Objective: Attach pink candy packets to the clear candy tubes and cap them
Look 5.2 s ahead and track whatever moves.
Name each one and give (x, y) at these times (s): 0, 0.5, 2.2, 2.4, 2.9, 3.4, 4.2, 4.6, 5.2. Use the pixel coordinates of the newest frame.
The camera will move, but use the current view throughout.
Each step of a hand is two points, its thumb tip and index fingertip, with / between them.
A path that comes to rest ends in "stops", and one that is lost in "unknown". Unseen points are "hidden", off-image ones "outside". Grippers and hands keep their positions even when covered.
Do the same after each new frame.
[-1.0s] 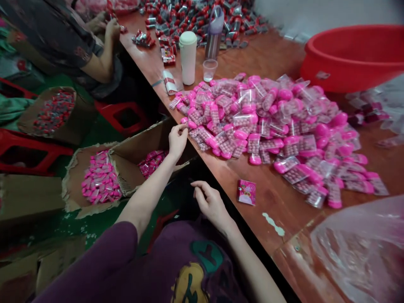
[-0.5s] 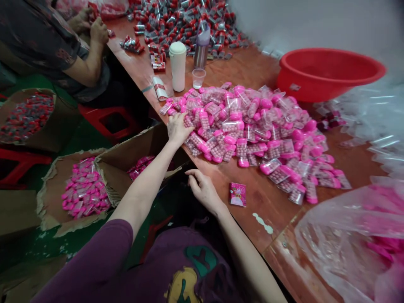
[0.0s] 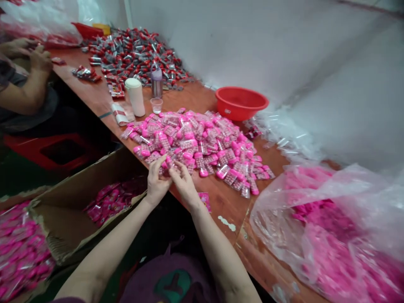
clear candy tube with pink cap: hidden hidden (195, 155) (214, 168) (227, 213) (226, 212) (228, 217) (229, 219) (228, 225)
pink printed packet sleeve: (204, 201) (204, 201) (204, 201) (204, 201) (201, 203) (203, 202) (211, 208) (210, 212) (209, 204)
left hand: (173, 172)/(164, 156) (159, 146)/(147, 138) unknown
right hand: (169, 169)/(171, 162) (169, 163)/(164, 152) (194, 159)/(192, 152) (209, 166)/(210, 162) (216, 203)/(214, 207) (215, 206)/(214, 212) (213, 213)/(217, 208) (216, 211)/(218, 210) (226, 217)/(224, 219)

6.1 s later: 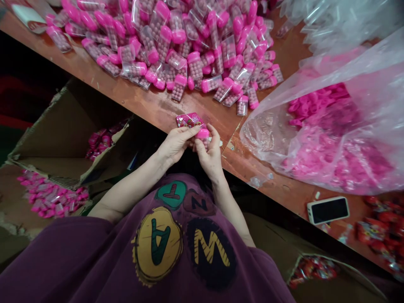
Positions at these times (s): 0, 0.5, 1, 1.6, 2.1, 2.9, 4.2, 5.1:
clear candy tube with pink cap: (201, 140) (200, 140) (198, 141) (196, 142) (196, 143) (197, 143) (204, 143) (239, 133)
pink printed packet sleeve: (194, 123) (197, 122) (193, 122) (188, 125) (192, 127) (194, 129) (203, 139) (239, 133)
left hand: (204, 124)/(200, 134) (206, 130)/(203, 137) (203, 131)/(201, 135) (200, 129)/(200, 134) (205, 134)/(200, 140) (204, 132)/(202, 139) (213, 143)/(206, 151) (190, 133)/(196, 132)
right hand: (196, 138)/(205, 125) (195, 140)/(201, 123) (202, 140)/(203, 133) (196, 144)/(203, 132) (200, 143)/(204, 131) (199, 144)/(205, 132) (203, 149)/(205, 137) (209, 87)/(204, 81)

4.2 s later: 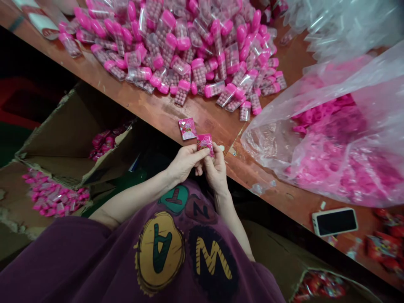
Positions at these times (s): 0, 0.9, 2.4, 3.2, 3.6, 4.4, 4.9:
clear candy tube with pink cap: (205, 148) (240, 139) stops
pink printed packet sleeve: (205, 144) (240, 139) stops
clear candy tube with pink cap: (215, 88) (218, 87) (230, 164) (234, 183) (220, 174) (206, 170) (207, 170)
pink printed packet sleeve: (187, 129) (189, 127) (207, 156) (199, 147) (197, 144) (200, 148) (200, 149)
left hand: (214, 148)/(207, 156) (192, 138)/(197, 136) (209, 151)/(205, 156) (201, 142)/(194, 151) (198, 138)/(193, 145) (199, 141)/(196, 148) (200, 142)/(197, 150)
right hand: (204, 154)/(207, 142) (211, 93)/(207, 87) (209, 151)/(217, 142) (226, 167)/(220, 154) (225, 156)/(211, 152) (208, 158)/(209, 146) (208, 162)/(214, 147)

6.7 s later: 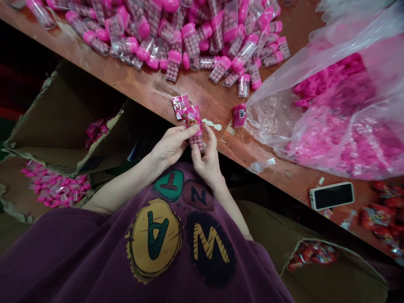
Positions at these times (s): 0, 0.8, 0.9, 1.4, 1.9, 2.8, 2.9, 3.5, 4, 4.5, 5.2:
clear candy tube with pink cap: (196, 137) (195, 139) (195, 139) (195, 137) (195, 136) (198, 135) (199, 136) (212, 121) (224, 107) stops
pink printed packet sleeve: (193, 118) (189, 119) (188, 121) (191, 122) (192, 125) (197, 130) (199, 131) (212, 118) (224, 107) stops
clear candy tube with pink cap: (173, 66) (173, 66) (173, 66) (173, 66) (173, 66) (173, 66) (173, 66) (173, 66) (177, 63) (210, 109) (214, 129)
pink printed packet sleeve: (181, 106) (181, 106) (181, 106) (181, 106) (181, 106) (181, 106) (181, 106) (181, 106) (179, 104) (192, 110) (197, 127)
left hand: (202, 123)/(198, 132) (197, 123)/(201, 130) (198, 125)/(200, 133) (199, 125)/(198, 135) (202, 128)/(199, 135) (207, 132)/(201, 138) (207, 135)/(202, 141) (189, 117)/(191, 120) (190, 118)/(196, 119) (197, 125)/(200, 121) (201, 129)/(196, 134)
right hand: (193, 144)/(202, 124) (195, 142)/(202, 125) (194, 142)/(201, 125) (193, 142)/(203, 123) (193, 143)/(203, 124) (194, 144)/(202, 125) (192, 143)/(204, 124) (222, 106)/(232, 95) (171, 65)/(180, 66) (201, 106)/(208, 114) (198, 128)/(207, 122)

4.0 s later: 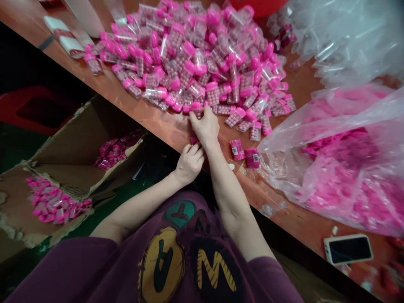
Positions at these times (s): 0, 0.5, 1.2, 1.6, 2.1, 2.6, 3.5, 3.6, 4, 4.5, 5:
clear candy tube with pink cap: (197, 111) (227, 159) (229, 177) (229, 178) (230, 179) (232, 178) (217, 188) (217, 188) (216, 187) stops
pink printed packet sleeve: (195, 144) (210, 157) (213, 172) (214, 174) (213, 173) (208, 172) (205, 169) stops
left hand: (204, 157)/(209, 158) (212, 169)/(215, 164) (217, 174)/(211, 177) (219, 176)/(212, 180) (220, 176)/(210, 180) (210, 166)/(205, 175) (206, 163)/(203, 173) (207, 164)/(204, 173) (207, 166)/(205, 176) (207, 166)/(202, 175) (205, 164)/(202, 175)
right hand: (191, 111)/(199, 111) (219, 155)/(223, 158) (214, 174)/(221, 165) (215, 175)/(220, 168) (214, 174)/(219, 167) (226, 172)/(228, 170) (217, 180)/(218, 174) (218, 180)/(219, 174) (217, 179)/(218, 171) (214, 180)/(216, 169) (214, 182)/(217, 172)

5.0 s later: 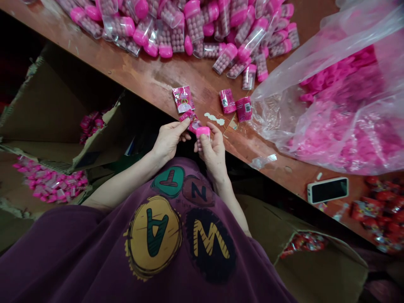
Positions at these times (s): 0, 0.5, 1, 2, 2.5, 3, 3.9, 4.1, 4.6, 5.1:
pink printed packet sleeve: (191, 121) (192, 122) (193, 124) (196, 120) (194, 119) (191, 125) (192, 126) (189, 130) (185, 123) (189, 120)
left hand: (192, 115)/(191, 129) (195, 118)/(193, 132) (204, 129)/(200, 130) (203, 129)/(203, 136) (203, 125)/(201, 136) (205, 130)/(204, 137) (193, 126)/(183, 119) (188, 125)/(184, 126) (194, 122)/(194, 132) (199, 127)/(201, 137)
right hand: (202, 132)/(206, 124) (203, 132)/(200, 127) (197, 137)/(204, 122) (198, 136)/(205, 127) (200, 134)/(207, 125) (197, 138)/(206, 120) (195, 141)/(198, 129) (193, 143)/(194, 132) (195, 141)/(199, 127) (195, 139)/(201, 122)

